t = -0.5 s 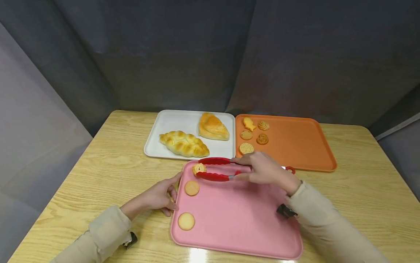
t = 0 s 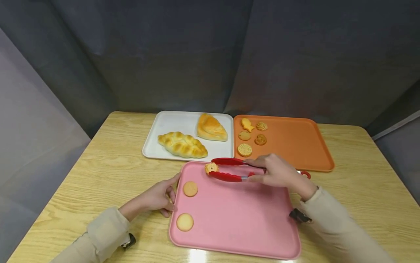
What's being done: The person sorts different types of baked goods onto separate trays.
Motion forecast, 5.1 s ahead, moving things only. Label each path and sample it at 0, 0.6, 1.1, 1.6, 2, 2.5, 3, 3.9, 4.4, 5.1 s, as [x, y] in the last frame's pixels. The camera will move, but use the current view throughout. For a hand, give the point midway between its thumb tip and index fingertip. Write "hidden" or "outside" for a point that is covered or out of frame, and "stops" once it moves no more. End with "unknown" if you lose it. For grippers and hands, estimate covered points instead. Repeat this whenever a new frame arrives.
red kitchen tongs: [245, 170] [268, 171] [290, 166] [297, 162] [295, 161] [297, 167] [288, 174] [258, 183] [241, 186] [226, 188]
scalloped cookie with dark center: [211, 168] [234, 165] [254, 158] [261, 153] stops
right hand: [250, 171] [273, 170] [294, 167] [300, 160] [300, 160] [303, 165] [292, 174] [262, 183] [246, 186] [229, 188]

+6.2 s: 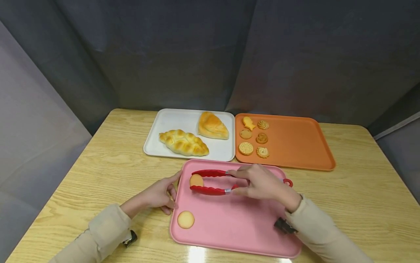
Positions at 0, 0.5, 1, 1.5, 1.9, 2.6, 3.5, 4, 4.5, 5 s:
red kitchen tongs: [229, 183] [239, 178] [258, 170] [277, 161] [292, 151] [311, 131] [307, 126] [300, 131] [305, 129] [312, 130]
golden-brown round cookie: [196, 181] [207, 175] [226, 164] [245, 153] [261, 140] [283, 119] [285, 114] [281, 121] [279, 124] [279, 124]
right hand: [234, 182] [244, 178] [263, 170] [282, 162] [297, 151] [317, 130] [311, 125] [305, 130] [309, 128] [314, 130]

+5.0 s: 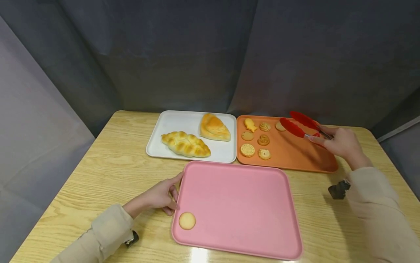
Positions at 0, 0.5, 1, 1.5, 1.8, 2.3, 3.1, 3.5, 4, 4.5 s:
red kitchen tongs: [314, 132] [308, 138] [300, 146] [287, 157] [279, 163] [264, 178] [242, 201] [232, 208] [224, 212] [223, 212]
right hand: [317, 132] [314, 138] [307, 147] [294, 159] [287, 165] [270, 179] [249, 198] [237, 207] [228, 211] [226, 210]

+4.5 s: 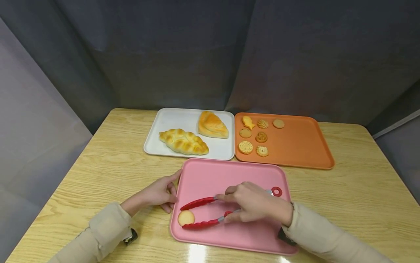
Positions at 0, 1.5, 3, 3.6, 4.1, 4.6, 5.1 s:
red kitchen tongs: [221, 209] [258, 174] [297, 146] [304, 148] [306, 148] [323, 167] [338, 202]
pale round cookie: [186, 218] [219, 169] [266, 130] [278, 134] stops
right hand: [225, 207] [264, 175] [303, 148] [309, 147] [311, 147] [329, 167] [340, 198]

